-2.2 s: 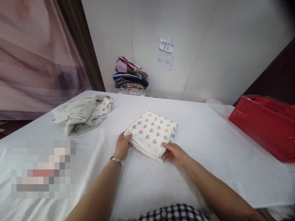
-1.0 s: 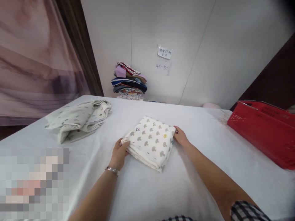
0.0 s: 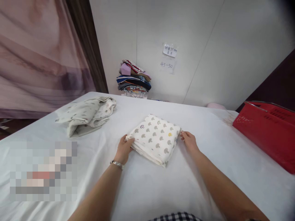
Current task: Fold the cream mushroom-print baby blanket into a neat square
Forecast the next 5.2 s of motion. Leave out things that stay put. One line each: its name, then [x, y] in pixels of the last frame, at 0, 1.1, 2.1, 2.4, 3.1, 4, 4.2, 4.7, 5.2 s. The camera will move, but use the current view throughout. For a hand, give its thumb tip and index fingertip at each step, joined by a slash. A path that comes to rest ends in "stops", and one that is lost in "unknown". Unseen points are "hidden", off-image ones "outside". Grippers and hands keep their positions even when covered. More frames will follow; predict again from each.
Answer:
left hand: [134, 138]/[129, 134] [135, 139]/[128, 134] [133, 141]/[126, 133] [133, 141]/[126, 132] [142, 144]/[143, 136] [142, 144]/[144, 137] [137, 141]/[141, 137] [137, 146]/[142, 144] [135, 148]/[139, 147]
right hand: [182, 132]/[180, 133] [174, 138]/[173, 141] [169, 150]/[171, 153] [176, 148]/[177, 151] [174, 140]/[170, 137] [181, 133]/[179, 129] [184, 135]/[182, 131] [155, 157]/[155, 159] [155, 161]/[154, 166]

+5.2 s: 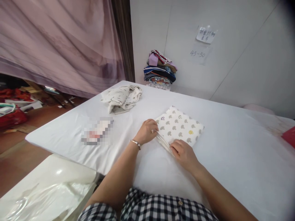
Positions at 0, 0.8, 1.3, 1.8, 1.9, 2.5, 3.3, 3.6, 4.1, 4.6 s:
left hand: [155, 132]/[159, 132] [158, 133]/[161, 132] [158, 128]/[161, 128] [160, 132]/[164, 129] [160, 133]/[164, 128] [160, 135]/[165, 127] [161, 132]/[164, 130] [159, 130]/[164, 127] [159, 129]/[163, 127] [158, 129]/[162, 126]
right hand: [172, 147]/[171, 151] [177, 144]/[175, 146] [180, 145]/[173, 142] [181, 145]/[174, 142] [180, 145]/[174, 144] [175, 146]/[175, 146] [180, 142]/[177, 142] [182, 143]/[177, 144] [176, 145]/[175, 145] [178, 144]/[176, 147]

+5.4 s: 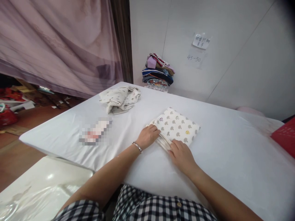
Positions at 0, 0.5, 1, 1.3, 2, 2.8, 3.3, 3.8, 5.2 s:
left hand: [159, 135]/[159, 134] [158, 133]/[159, 133] [160, 131]/[161, 131] [160, 131]/[161, 131] [158, 134]/[160, 131] [164, 141]/[163, 142] [164, 139]/[162, 143] [165, 138]/[162, 143] [164, 135]/[161, 143]
right hand: [172, 150]/[172, 150] [169, 145]/[169, 143] [175, 141]/[169, 139] [170, 143]/[169, 142] [170, 143]/[169, 146] [169, 141]/[168, 141] [170, 139]/[170, 141] [170, 138]/[171, 142] [168, 143]/[164, 144]

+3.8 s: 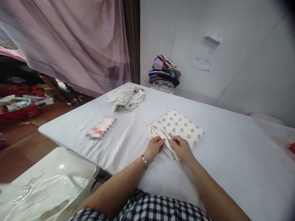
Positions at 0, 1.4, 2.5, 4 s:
right hand: [171, 140]/[171, 143] [168, 144]/[165, 145] [167, 124]/[168, 116] [173, 118]/[174, 113]

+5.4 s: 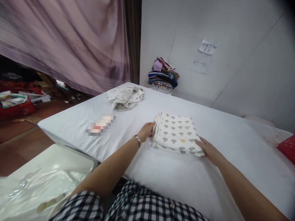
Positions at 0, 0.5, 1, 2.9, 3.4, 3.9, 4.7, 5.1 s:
left hand: [156, 122]/[156, 125] [161, 132]/[153, 128] [162, 140]/[156, 129] unknown

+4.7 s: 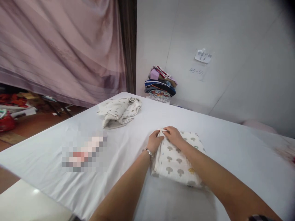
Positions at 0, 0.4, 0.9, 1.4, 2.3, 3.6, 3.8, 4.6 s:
cream mushroom-print baby blanket: [179, 156] [183, 155] [183, 157] [180, 155] [184, 157] [183, 161] [185, 161] [181, 158]
left hand: [163, 137]/[162, 131] [163, 137]/[161, 131] [162, 136]/[161, 130] [161, 136]/[158, 131] [159, 151]/[157, 153] [159, 155]/[156, 159] [161, 158]/[155, 164] [161, 165]/[153, 164]
right hand: [164, 132]/[163, 132] [188, 133]/[187, 131] [182, 136]/[180, 131] unknown

